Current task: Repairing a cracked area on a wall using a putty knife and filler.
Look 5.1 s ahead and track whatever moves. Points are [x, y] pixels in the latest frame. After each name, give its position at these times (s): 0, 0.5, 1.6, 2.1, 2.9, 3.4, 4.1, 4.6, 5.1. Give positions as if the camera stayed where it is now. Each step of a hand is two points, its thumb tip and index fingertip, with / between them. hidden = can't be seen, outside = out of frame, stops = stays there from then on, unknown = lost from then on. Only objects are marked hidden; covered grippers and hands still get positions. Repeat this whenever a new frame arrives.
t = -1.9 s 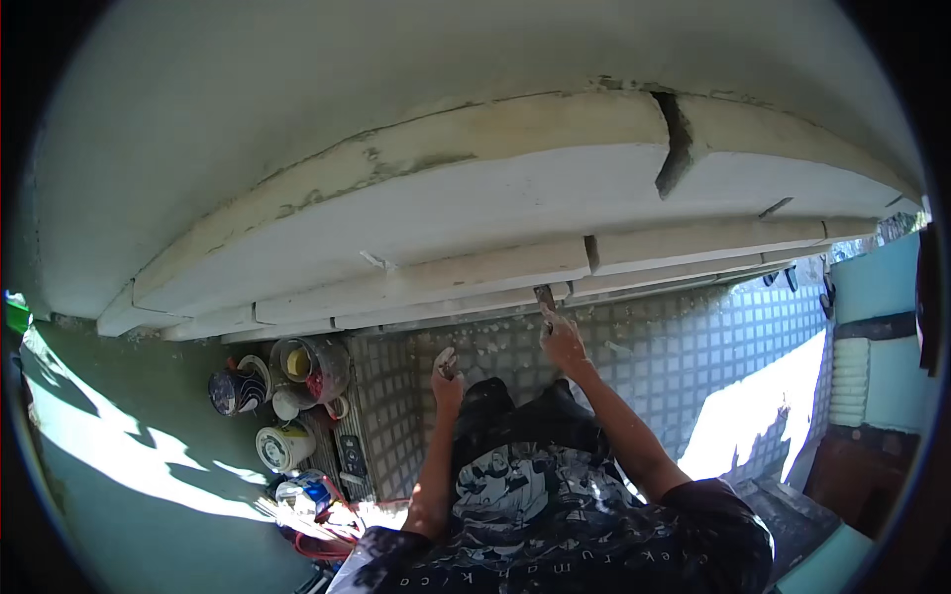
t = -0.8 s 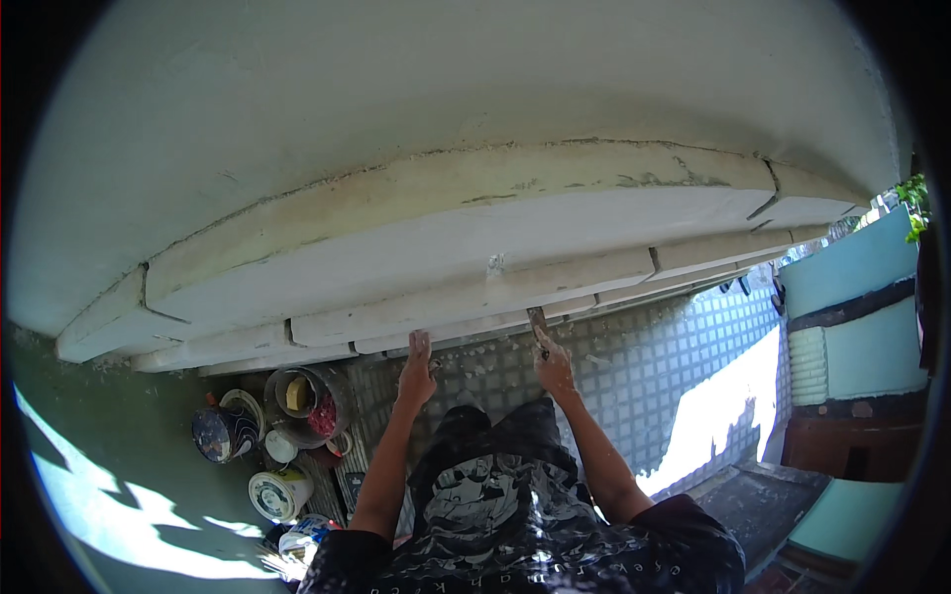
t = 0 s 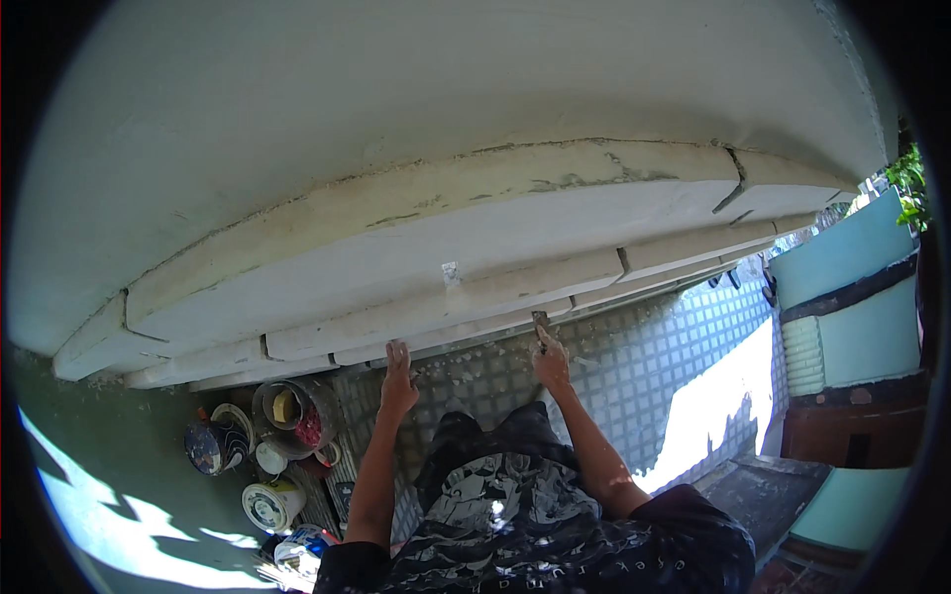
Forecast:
putty knife with black and yellow handle: [542, 333] [560, 324] [527, 336] [495, 340] [487, 338] [552, 376] [608, 363] [594, 367] [546, 335]
folded brown sandpaper: [413, 376] [414, 376] [417, 375] [421, 377] [421, 371] [501, 365] [508, 363] [513, 362] hidden
left hand: [410, 380]/[404, 345] [410, 380]/[400, 342] [414, 378]/[399, 343] [419, 375]/[400, 343] [419, 372]/[405, 339] [491, 366]/[490, 332] [433, 373]/[400, 357] [506, 366]/[510, 327] [395, 417]/[366, 398]
right hand: [531, 348]/[537, 327] [557, 339]/[559, 319] [528, 352]/[523, 331] [497, 357]/[493, 336] [485, 360]/[480, 337] [546, 382]/[549, 381] [604, 364]/[597, 361] [590, 383]/[578, 362] [551, 357]/[540, 334]

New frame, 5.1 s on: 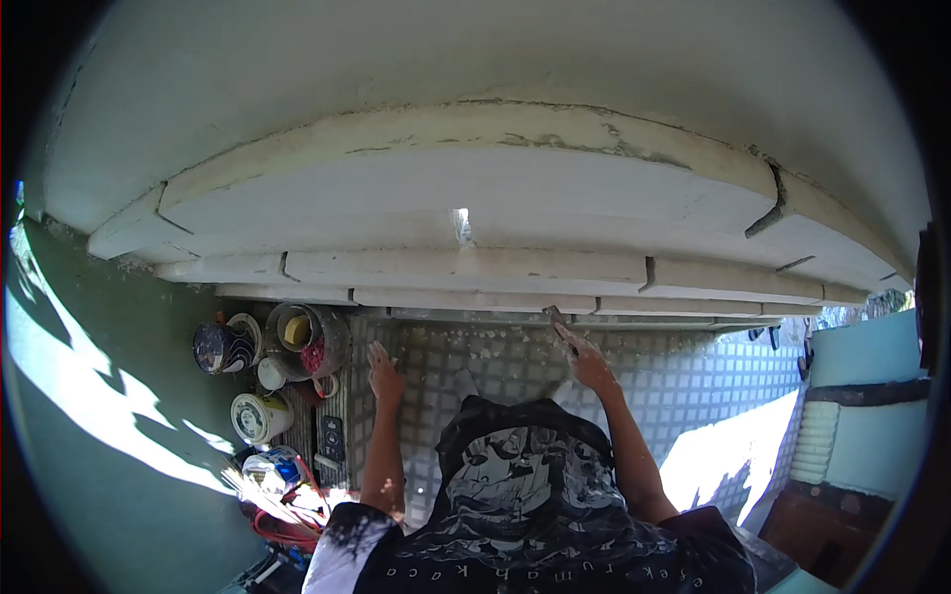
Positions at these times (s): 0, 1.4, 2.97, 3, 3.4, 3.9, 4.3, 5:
putty knife with black and yellow handle: [562, 328] [519, 316] [628, 334] [628, 335] [632, 322] [649, 324] [649, 336] [599, 358]
folded brown sandpaper: hidden [429, 375] [503, 377] [506, 380] [511, 389] [523, 372] [554, 338] [520, 366]
left hand: [397, 367]/[374, 342] [430, 383]/[428, 348] [503, 383]/[511, 360] [505, 386]/[512, 363] [511, 395]/[523, 373] [522, 376]/[533, 358] [544, 338]/[563, 312] [516, 376]/[524, 355]
right hand: [560, 351]/[557, 326] [511, 334]/[519, 313] [616, 356]/[623, 330] [616, 356]/[624, 330] [626, 341]/[633, 322] [642, 341]/[650, 322] [651, 351]/[661, 328] [600, 376]/[598, 354]

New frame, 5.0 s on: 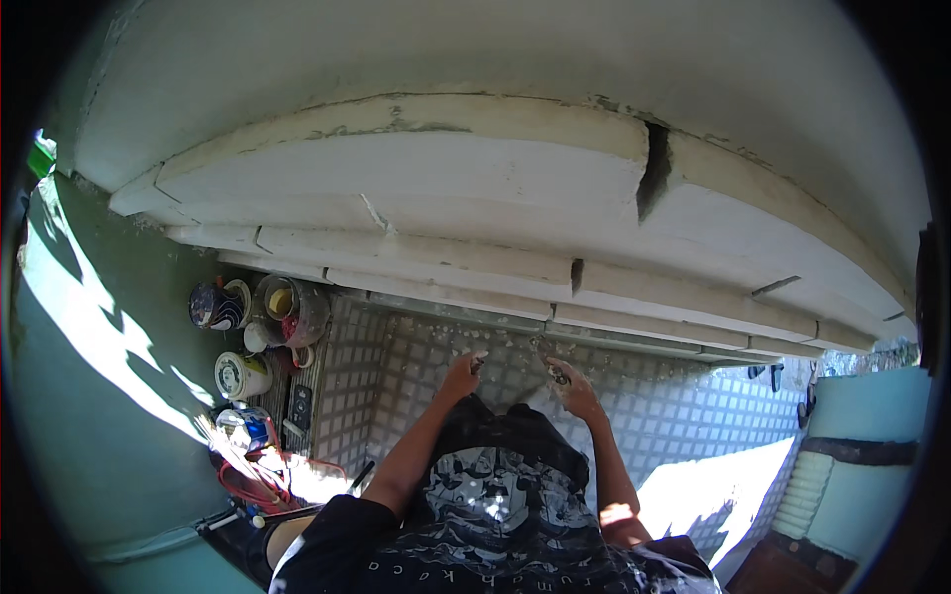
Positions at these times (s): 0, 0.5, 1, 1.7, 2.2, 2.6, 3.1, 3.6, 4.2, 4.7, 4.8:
putty knife with black and yellow handle: [551, 367] [512, 359] [448, 325] [461, 358] [459, 365] [452, 360] [451, 344] [464, 354] [451, 344] stops
folded brown sandpaper: [475, 364] [434, 353] [405, 331] hidden hidden hidden hidden hidden hidden hidden hidden
left hand: [470, 373]/[482, 354] [442, 365]/[443, 343] [404, 332]/[399, 296] [347, 302]/[337, 276] [365, 308]/[361, 279] [358, 307]/[349, 278] [354, 303]/[347, 275] [329, 291]/[313, 267] [288, 285]/[273, 269] [328, 290]/[308, 267] [343, 297]/[326, 270]
right hand: [549, 385]/[550, 362] [513, 380]/[511, 356] [453, 354]/[458, 320] [455, 377]/[474, 350] [452, 378]/[469, 357] [449, 376]/[458, 356] [448, 360]/[457, 337] [460, 367]/[470, 346] [448, 358]/[456, 336] [453, 365]/[462, 346] [452, 365]/[460, 344]

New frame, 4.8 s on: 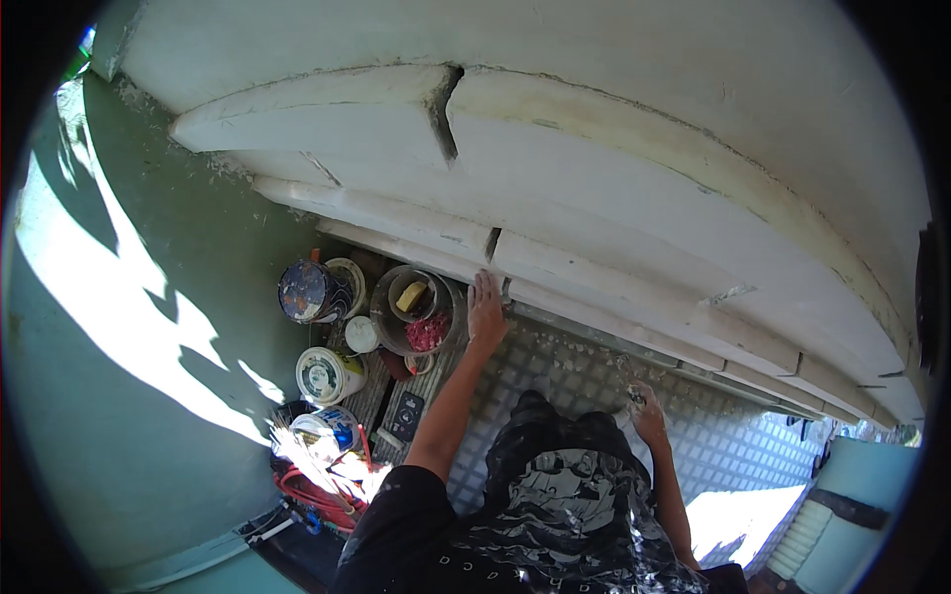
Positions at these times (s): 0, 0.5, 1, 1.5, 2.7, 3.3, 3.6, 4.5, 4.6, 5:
putty knife with black and yellow handle: [632, 389] [625, 380] [627, 384] [625, 385] [790, 422] [845, 433] [852, 428] [774, 386] [779, 389] [785, 402]
folded brown sandpaper: hidden hidden hidden hidden [574, 380] [632, 383] [641, 381] [670, 359] [686, 376] [688, 377]
left hand: [500, 309]/[488, 275] [460, 294]/[443, 268] [518, 327]/[526, 298] [497, 309]/[495, 276] [575, 384]/[594, 370] [642, 375]/[651, 367] [646, 380]/[662, 363] [657, 353]/[690, 320] [672, 369]/[711, 335] [671, 371]/[710, 333]
right hand: [628, 404]/[636, 383] [624, 398]/[632, 377] [624, 400]/[635, 378] [621, 402]/[631, 382] [770, 453]/[794, 430] [828, 462]/[840, 453] [836, 467]/[845, 449] [778, 414]/[787, 398] [780, 416]/[790, 402] [784, 423]/[797, 417]

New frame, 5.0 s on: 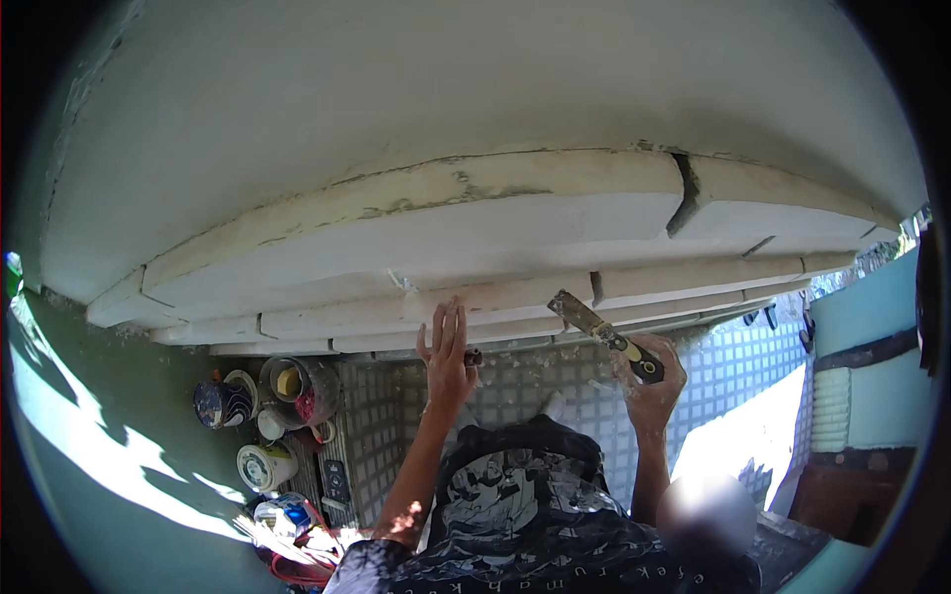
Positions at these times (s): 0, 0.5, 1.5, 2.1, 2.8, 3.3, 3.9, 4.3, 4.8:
putty knife with black and yellow handle: [606, 333] [656, 320] [656, 312] [638, 323] [655, 325] [709, 311] [755, 342] [746, 372] [733, 402]
folded brown sandpaper: [473, 358] [480, 346] [477, 346] [476, 350] [475, 357] [479, 350] [504, 347] [605, 339] [655, 339]
left hand: [463, 359]/[460, 310] [465, 348]/[454, 306] [467, 350]/[451, 310] [464, 353]/[459, 310] [465, 354]/[468, 311] [472, 343]/[464, 305] [500, 341]/[503, 302] [592, 325]/[622, 296] [646, 336]/[677, 302]
right hand: [622, 354]/[637, 341] [663, 341]/[688, 330] [651, 331]/[666, 312] [631, 346]/[642, 336] [647, 344]/[660, 334] [726, 324]/[724, 315] [761, 358]/[762, 354] [753, 386]/[751, 381] [739, 412]/[738, 408]

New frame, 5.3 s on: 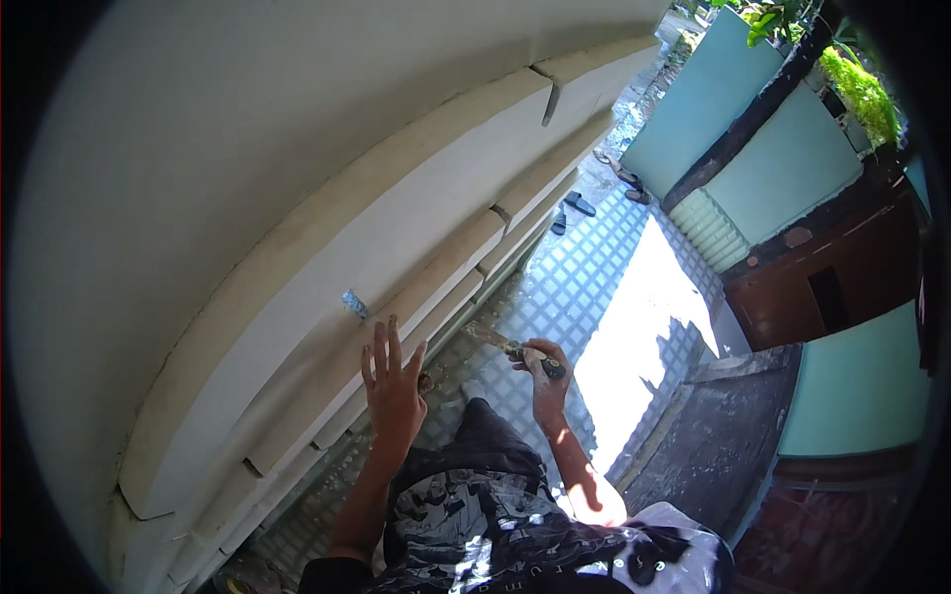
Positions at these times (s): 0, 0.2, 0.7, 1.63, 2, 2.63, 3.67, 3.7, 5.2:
putty knife with black and yellow handle: [513, 349] [562, 293] [560, 218] [510, 285] [491, 318] [322, 433] [376, 442] [377, 434] [368, 401]
folded brown sandpaper: [425, 383] [471, 346] [497, 380] [438, 379] [323, 463] [340, 543] [317, 517] [318, 515] [311, 482]
left hand: [421, 378]/[422, 349] [454, 337]/[464, 309] [500, 382]/[507, 357] [423, 374]/[417, 336] [325, 474]/[278, 452] [347, 540]/[316, 535] [312, 527]/[309, 511] [312, 523]/[310, 508] [302, 487]/[297, 480]
right hand: [528, 350]/[525, 346] [579, 298]/[574, 292] [570, 230]/[576, 221] [532, 293]/[533, 278] [518, 322]/[516, 310] [339, 430]/[329, 427] [367, 442]/[366, 441] [371, 434]/[370, 432] [378, 389]/[377, 384]

